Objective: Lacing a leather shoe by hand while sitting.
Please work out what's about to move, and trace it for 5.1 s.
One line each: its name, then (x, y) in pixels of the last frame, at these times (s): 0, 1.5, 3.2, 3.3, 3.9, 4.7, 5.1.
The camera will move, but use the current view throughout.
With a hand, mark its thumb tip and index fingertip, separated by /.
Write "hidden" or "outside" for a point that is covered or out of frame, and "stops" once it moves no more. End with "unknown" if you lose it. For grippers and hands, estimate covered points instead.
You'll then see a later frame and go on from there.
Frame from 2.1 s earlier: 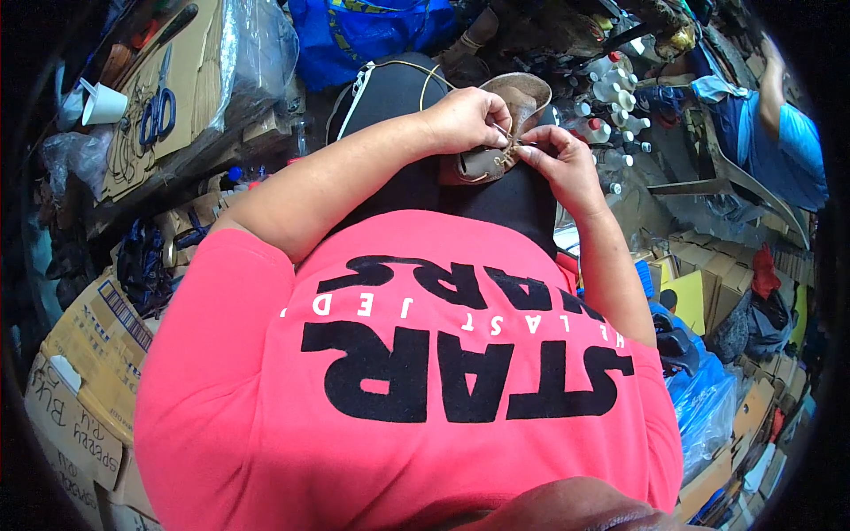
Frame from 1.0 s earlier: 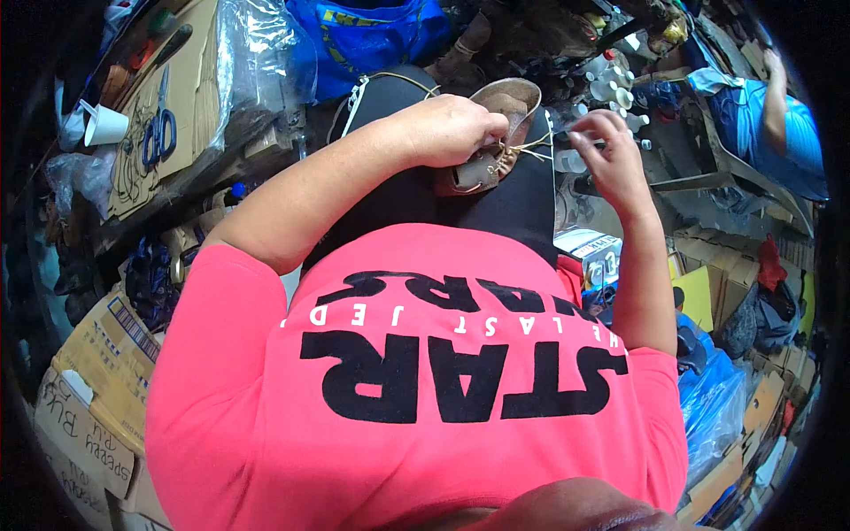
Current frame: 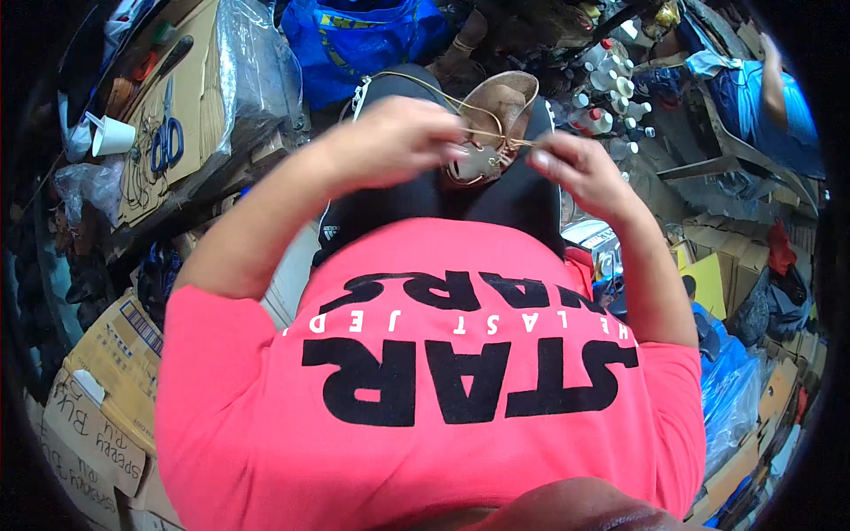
left hand: (457, 154)/(443, 147) (503, 126)/(523, 80) (511, 136)/(513, 129) (511, 136)/(514, 130) (502, 135)/(515, 132) (495, 124)/(504, 80) (381, 109)/(360, 114)
right hand: (538, 158)/(532, 155) (554, 135)/(550, 125) (536, 150)/(533, 143) (536, 150)/(533, 143) (530, 156)/(521, 145) (515, 142)/(519, 142) (551, 185)/(552, 197)

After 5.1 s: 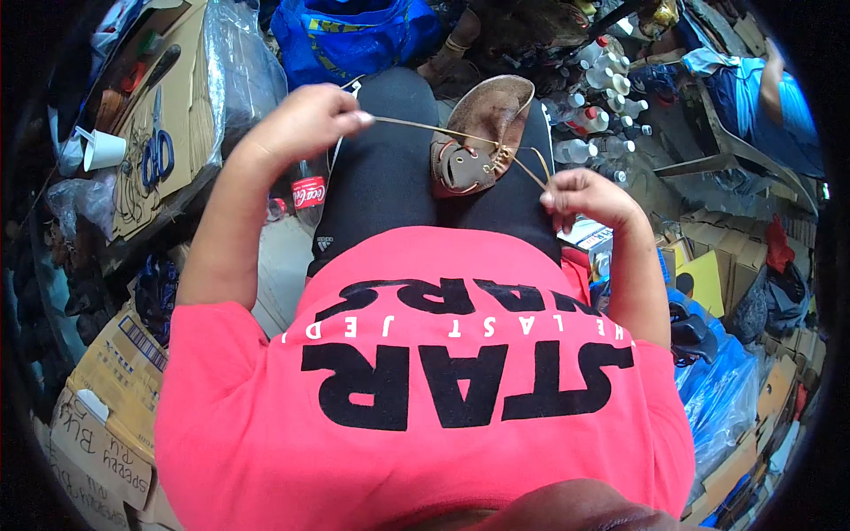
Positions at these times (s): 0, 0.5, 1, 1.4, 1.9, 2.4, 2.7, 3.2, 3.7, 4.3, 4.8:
clear plastic water bottle: (571, 151) (571, 151) (571, 151) (571, 151) (571, 151) (571, 151) (563, 99) hidden hidden hidden hidden
white bottle cap: hidden hidden (576, 99) (576, 99) (576, 99) (576, 99) (591, 85) (632, 47) outside outside outside
left hand: (370, 119)/(349, 124) (364, 14)/(354, 53) (300, 44)/(310, 73) (465, 196)/(473, 145) (455, 178)/(460, 128) (431, 130)/(435, 73) (420, 132)/(418, 91) (522, 102)/outside (438, 49)/outside (397, 68)/outside (414, 81)/outside
right hand: (545, 189)/(546, 201) (610, 123)/(597, 149) (602, 167)/(595, 167) (619, 179)/(615, 174) (604, 180)/(600, 179) (574, 116)/(587, 105) (557, 117)/(568, 102) (620, 50)/(633, 37) outside outside outside

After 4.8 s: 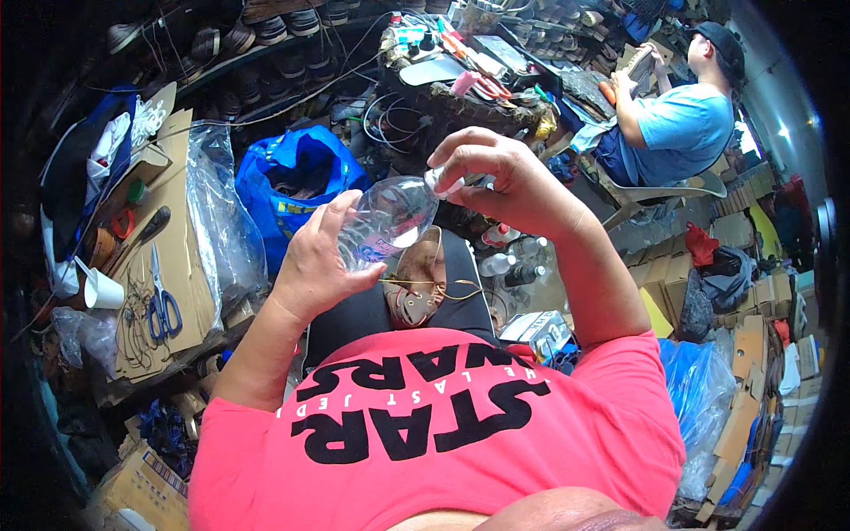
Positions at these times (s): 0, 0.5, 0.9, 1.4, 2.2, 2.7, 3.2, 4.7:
clear plastic water bottle: (389, 220) (417, 201) (443, 199) (486, 213) (788, 355) hidden hidden hidden
white bottle cap: (445, 181) (468, 167) (491, 169) (567, 156) hidden hidden hidden hidden
left hand: (374, 267)/(357, 189) (395, 254)/(378, 182) (421, 251)/(406, 178) (454, 267)/(446, 178) (576, 205)/(651, 84) unknown
right hand: (452, 199)/(444, 185) (474, 141)/(466, 124) (497, 130)/(493, 118) (593, 117)/(573, 101) (520, 193)/(516, 192) (523, 181)/(520, 185) (522, 202)/(519, 205) (523, 239)/(506, 235)

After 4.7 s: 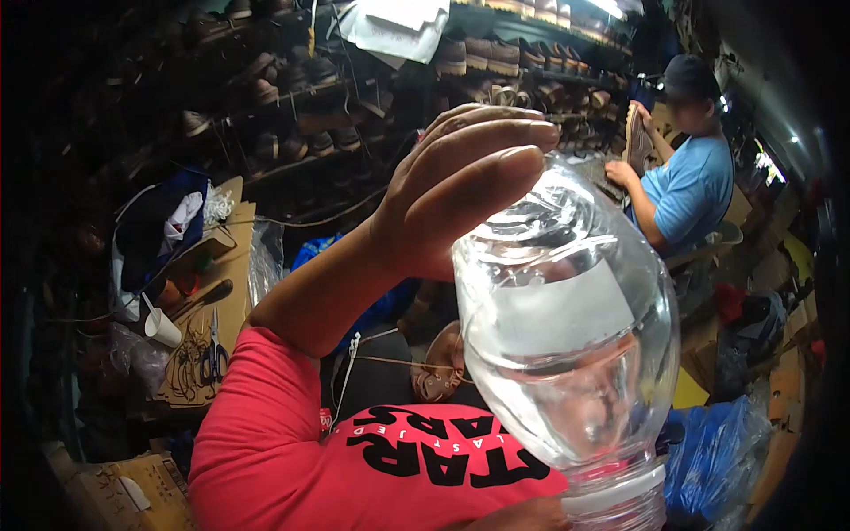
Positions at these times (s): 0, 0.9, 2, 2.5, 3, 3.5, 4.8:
clear plastic water bottle: (568, 325) (433, 326) (436, 338) (442, 343) (444, 341) (451, 342) (467, 338)
white bottle cap: hidden (493, 310) (491, 326) (489, 329) (496, 331) (503, 332) (519, 327)
left hand: (535, 262)/(544, 167) (405, 357)/(418, 297) (407, 367)/(419, 310) (408, 373)/(420, 316) (412, 373)/(425, 315) (421, 371)/(433, 312) (432, 369)/(445, 310)
right hand: (544, 332)/(527, 328) (497, 321)/(489, 292) (501, 322)/(499, 321) (493, 336)/(495, 292) (496, 339)/(500, 302) (497, 324)/(508, 323) (504, 330)/(519, 329)

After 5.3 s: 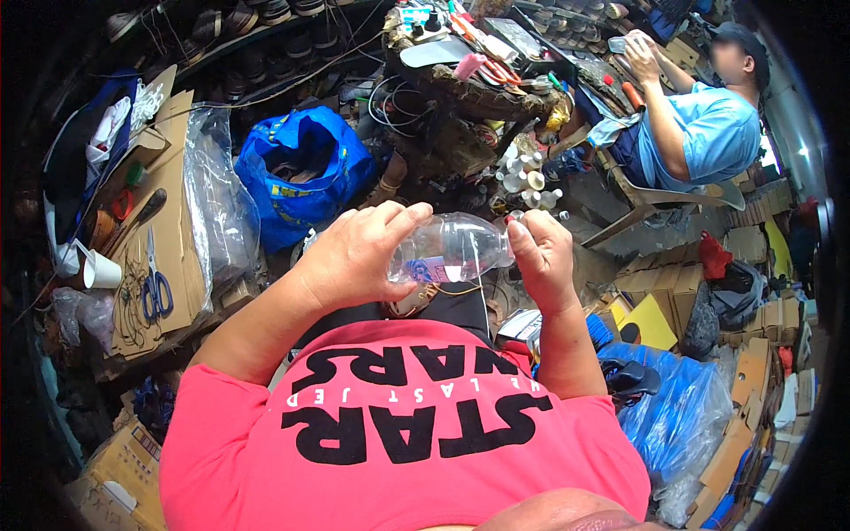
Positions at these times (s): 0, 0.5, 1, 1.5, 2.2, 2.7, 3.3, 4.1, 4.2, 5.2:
brown leather shoe upper: (413, 296) (413, 296) (413, 296) (413, 296) (413, 296) (413, 296) (413, 296) (418, 271) (417, 271) (409, 273)
tan leather lace: (448, 291) (448, 291) (448, 291) (448, 291) (448, 291) (448, 291) (448, 291) (448, 291) (448, 291) (439, 268)
clear plastic water bottle: (452, 248) (454, 240) (450, 240) (469, 235) (492, 191) (476, 229) (473, 240) hidden hidden (481, 243)
white bottle cap: (515, 242) (519, 238) (514, 238) (534, 233) (541, 169) hidden hidden hidden hidden (499, 234)
left hand: (407, 283)/(427, 212) (410, 276)/(431, 201) (404, 275)/(424, 200) (418, 267)/(443, 192) (386, 226)/(389, 179) (349, 254)/(345, 236) (362, 266)/(362, 246) (402, 302)/(402, 279) (400, 305)/(401, 282) (420, 259)/(417, 234)
right hand: (504, 230)/(524, 245) (510, 227)/(519, 248) (504, 247)/(523, 242) (526, 230)/(531, 243) (527, 170)/(536, 160) (495, 222)/(494, 208) (485, 223)/(491, 209) (441, 242)/(448, 239) (439, 244)/(445, 239) (458, 266)/(468, 270)

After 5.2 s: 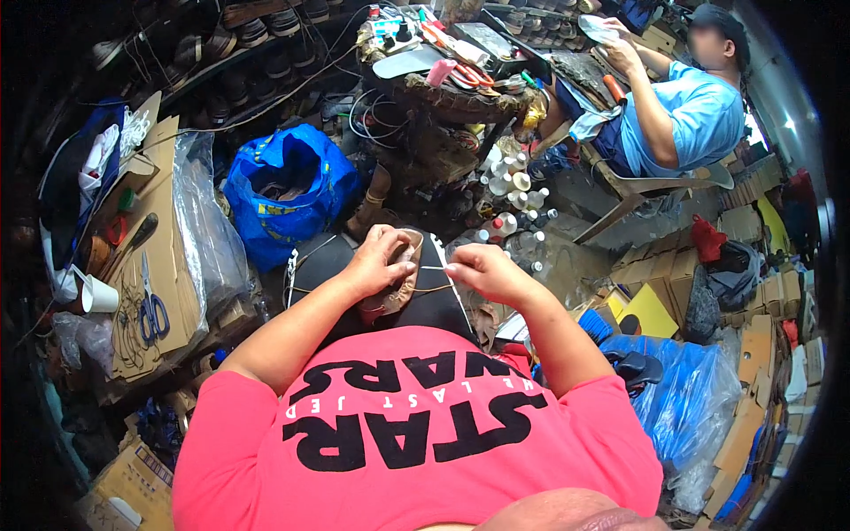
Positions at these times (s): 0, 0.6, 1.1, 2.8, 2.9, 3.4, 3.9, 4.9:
tan leather lace: (420, 269) (423, 277) (417, 285) (392, 283) (359, 278) (365, 294) (362, 296) (383, 285)
left hand: (409, 267)/(405, 242) (390, 277)/(388, 268) (329, 212)/(342, 244) (48, 357)/(48, 321) (247, 310)/(269, 303) (360, 287)/(362, 275) (362, 290)/(364, 284) (144, 177)/(158, 167)
right hand: (447, 271)/(457, 275) (484, 231)/(471, 239) (446, 279)/(456, 282) (381, 259)/(377, 218) (371, 281)/(352, 234) (356, 285)/(342, 261) (362, 294)/(361, 287) (394, 260)/(395, 228)

